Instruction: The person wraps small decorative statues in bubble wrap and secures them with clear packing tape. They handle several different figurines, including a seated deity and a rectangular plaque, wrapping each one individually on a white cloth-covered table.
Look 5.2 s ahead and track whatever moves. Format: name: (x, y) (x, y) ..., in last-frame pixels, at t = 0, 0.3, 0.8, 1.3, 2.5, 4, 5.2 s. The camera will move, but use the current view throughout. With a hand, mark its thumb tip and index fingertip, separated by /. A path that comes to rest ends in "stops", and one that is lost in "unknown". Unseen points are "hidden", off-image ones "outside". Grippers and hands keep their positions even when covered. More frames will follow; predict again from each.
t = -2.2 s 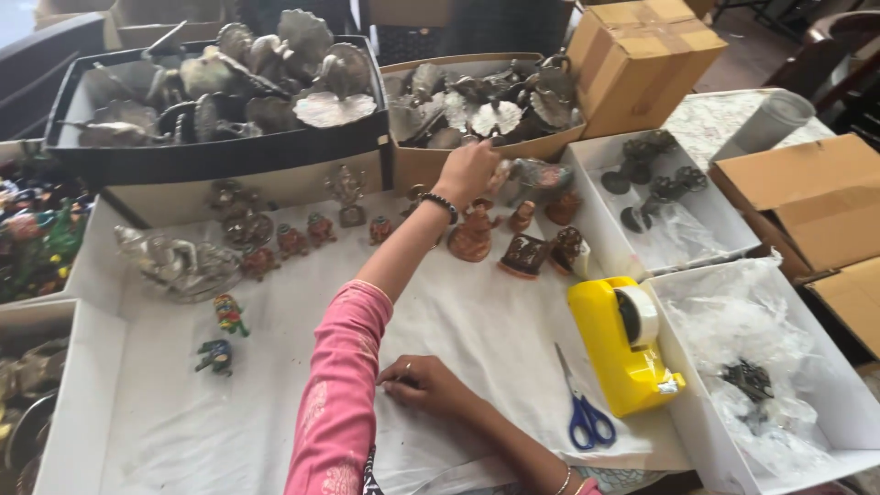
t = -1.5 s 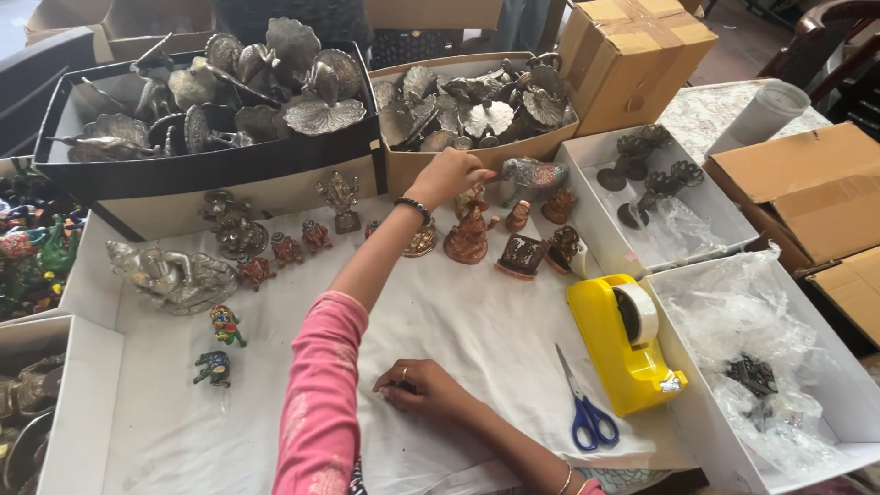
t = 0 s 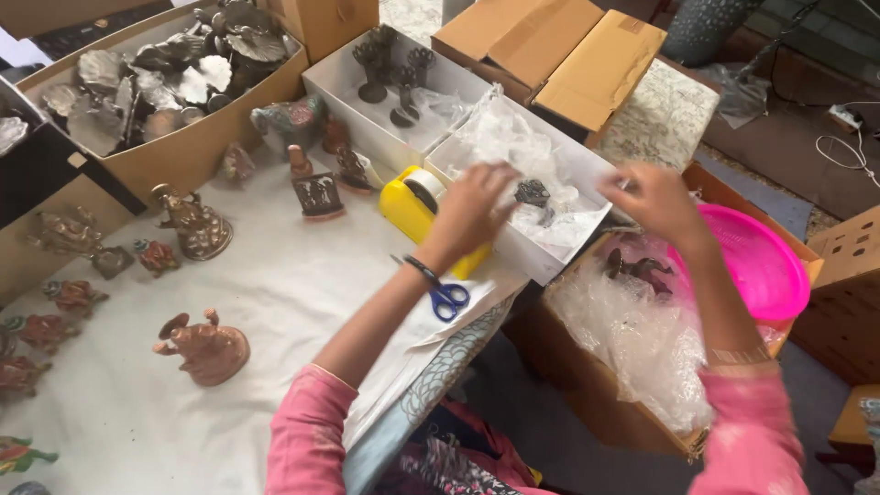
clear bubble wrap sheet: (635, 337) (635, 337) (667, 348) (432, 390) (216, 389) (155, 424) (162, 445)
left hand: (517, 206)/(516, 176) (659, 366)/(617, 338) (641, 325)/(639, 333) (455, 255)/(474, 250) (149, 407)/(68, 384) (192, 396)/(178, 351) outside
right hand: (594, 192)/(596, 187) (652, 348)/(658, 308) (658, 367)/(676, 340) (683, 325)/(640, 261) (281, 279)/(273, 261) (278, 372)/(263, 379) (181, 469)/(123, 473)

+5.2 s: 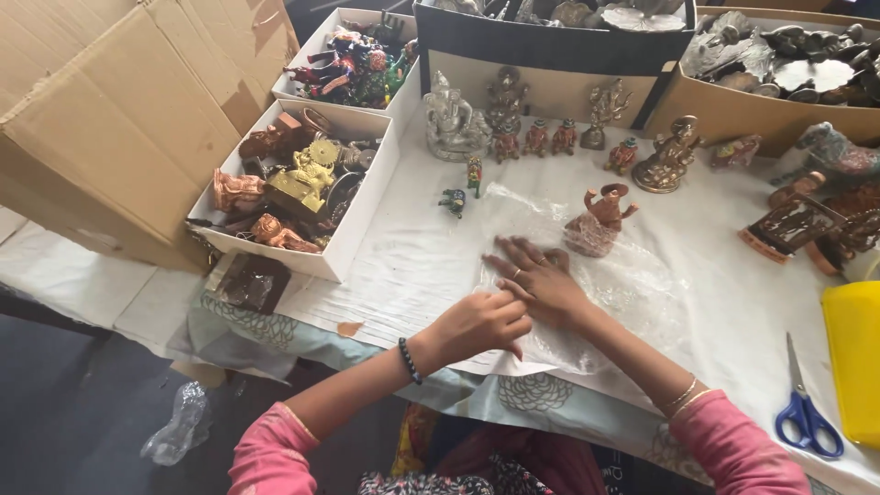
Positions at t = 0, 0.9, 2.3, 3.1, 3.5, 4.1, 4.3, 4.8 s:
copper seated deity statue: (598, 221) (598, 221) (630, 215) (686, 262) stops
clear bubble wrap sheet: (584, 282) (575, 292) (570, 267) (581, 271) (613, 279) (605, 273) (616, 272) (619, 245)
left hand: (522, 357)/(511, 328) (570, 295)/(573, 273) (610, 339)/(627, 316) (570, 349)/(576, 324) (568, 313)/(584, 292) (579, 374)/(599, 354) (565, 348)/(565, 353) (557, 250)/(558, 247)
right hand: (501, 294)/(484, 260) (675, 282)/(667, 273) (604, 236)/(613, 209) (628, 336)/(614, 288) (659, 349)/(666, 345) (658, 356)/(609, 320) (705, 356)/(686, 354) (701, 269)/(725, 255)

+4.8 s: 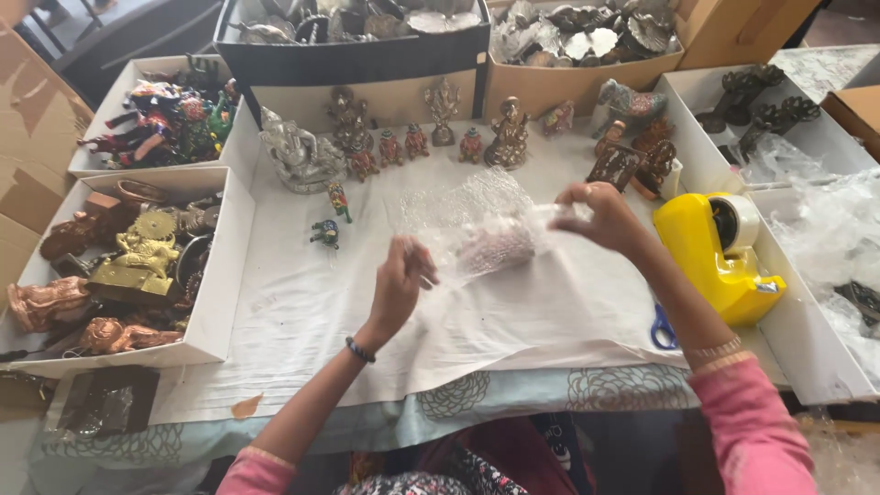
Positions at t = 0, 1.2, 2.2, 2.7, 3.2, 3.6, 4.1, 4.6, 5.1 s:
left hand: (428, 255)/(427, 253) (485, 248)/(489, 223) (422, 242)/(428, 230) (466, 239)/(449, 208) (477, 233)/(473, 229) (483, 233)/(476, 223) (474, 249)/(477, 221) (464, 263)/(463, 244) (481, 270)/(492, 243)
right hand: (550, 228)/(562, 209) (467, 199)/(465, 186) (495, 193)/(488, 191) (502, 225)/(509, 212) (512, 239)/(508, 223) (501, 214)/(507, 199) (477, 194)/(471, 181) (520, 241)/(502, 233) (713, 245)/(713, 239)

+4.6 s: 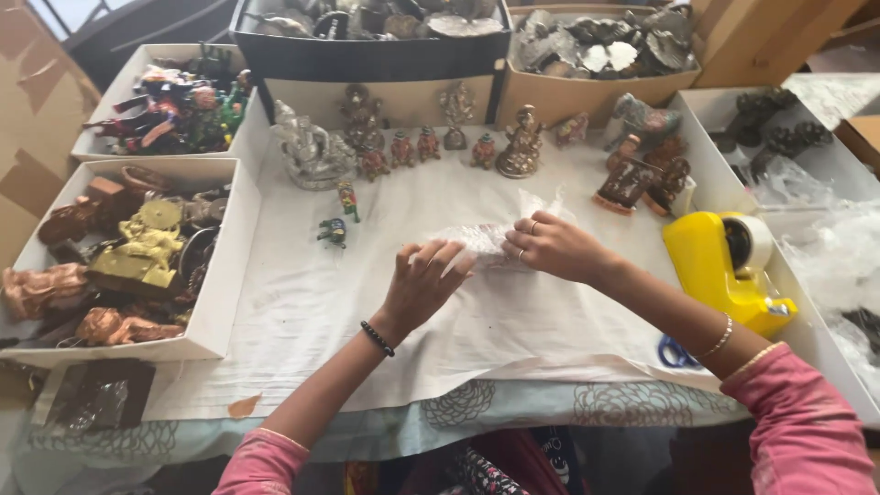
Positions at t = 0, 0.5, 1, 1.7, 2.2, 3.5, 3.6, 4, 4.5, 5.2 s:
copper seated deity statue: (495, 249) (497, 248) (512, 256) (515, 248) (508, 255) (508, 245) (487, 239) (487, 228) stops
clear bubble wrap sheet: (495, 243) (501, 237) (519, 244) (520, 237) (511, 243) (513, 238) (489, 233) (482, 216) (487, 227) (473, 216)
strip of clear tape: hidden hidden (749, 290) (773, 321) (540, 268) hidden hidden hidden hidden hidden
left hand: (470, 272)/(470, 252) (486, 279)/(499, 253) (494, 269)/(502, 259) (497, 266)/(507, 247) (499, 268)/(502, 244) (465, 246)/(485, 240) (438, 228)/(461, 226) (482, 247)/(483, 215) (479, 250)/(490, 245) (481, 240)/(487, 219)
right hand: (527, 252)/(509, 243) (722, 270)/(722, 264) (757, 306)/(763, 307) (751, 330)/(794, 313) (529, 288)/(555, 242) (568, 191)/(544, 179) (551, 205)/(531, 213) (520, 230)/(512, 218) (529, 224)/(518, 222) (488, 239)/(504, 216)

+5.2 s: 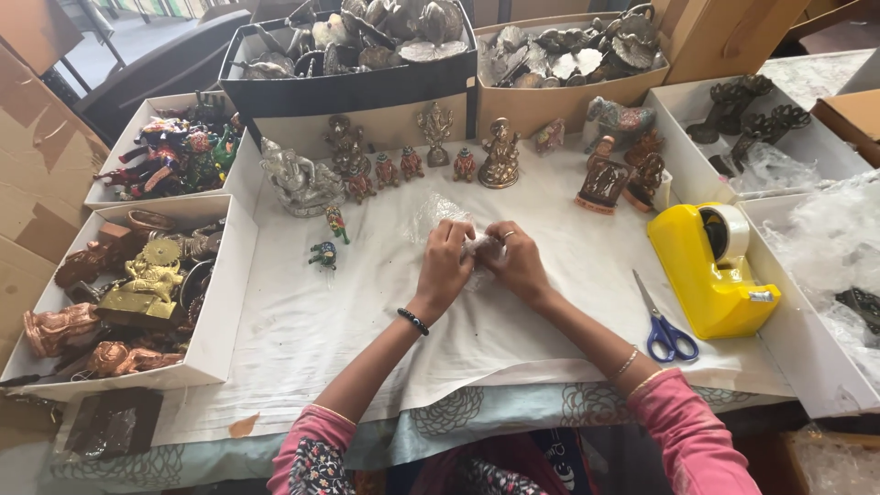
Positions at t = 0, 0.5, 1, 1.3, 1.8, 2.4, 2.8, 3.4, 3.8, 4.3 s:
clear bubble wrap sheet: (458, 232) (457, 234) (454, 233) (459, 232) (462, 234) (468, 215) (471, 236) stops
left hand: (468, 255)/(470, 235) (475, 282)/(469, 242) (465, 255)/(463, 246) (469, 266)/(470, 246) (468, 262)/(466, 246) (456, 260)/(450, 244) (462, 292)/(472, 278) (441, 225)/(440, 216) (466, 214)/(463, 198) (432, 216)/(449, 214)
right hand: (475, 253)/(489, 230) (498, 264)/(484, 233) (484, 257)/(488, 231) (480, 262)/(489, 229) (495, 263)/(488, 241) (479, 259)/(493, 250) (501, 277)/(498, 271) (482, 229)/(481, 204) (481, 226)/(477, 219) (475, 225)/(474, 203)

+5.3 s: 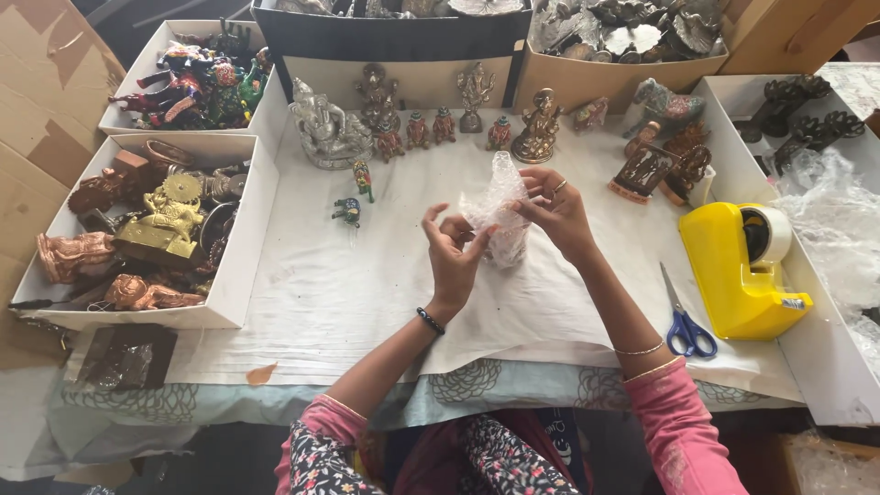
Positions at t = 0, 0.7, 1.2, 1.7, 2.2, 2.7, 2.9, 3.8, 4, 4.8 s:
clear bubble wrap sheet: (499, 213) (503, 213) (506, 219) (509, 233) (511, 235) (518, 233) (518, 233) (515, 236) stops
strip of clear tape: hidden hidden hidden hidden hidden hidden (764, 276) (810, 317) (814, 321) (540, 249)
left hand: (494, 231)/(455, 205) (517, 225)/(494, 208) (506, 206)/(483, 176) (500, 227)/(508, 207) (511, 232)/(509, 218) (520, 234)/(514, 223) (520, 236)/(513, 224) (514, 239)/(508, 224) (515, 240)/(508, 226) (508, 238)/(504, 220)
right hand: (513, 203)/(517, 174) (516, 204)/(514, 188) (512, 216)/(508, 189) (524, 228)/(519, 218) (554, 254)/(537, 259) (784, 276)/(799, 293) (773, 275)/(789, 290) (787, 313)/(813, 303) (786, 313)/(834, 307) (539, 265)/(559, 223)

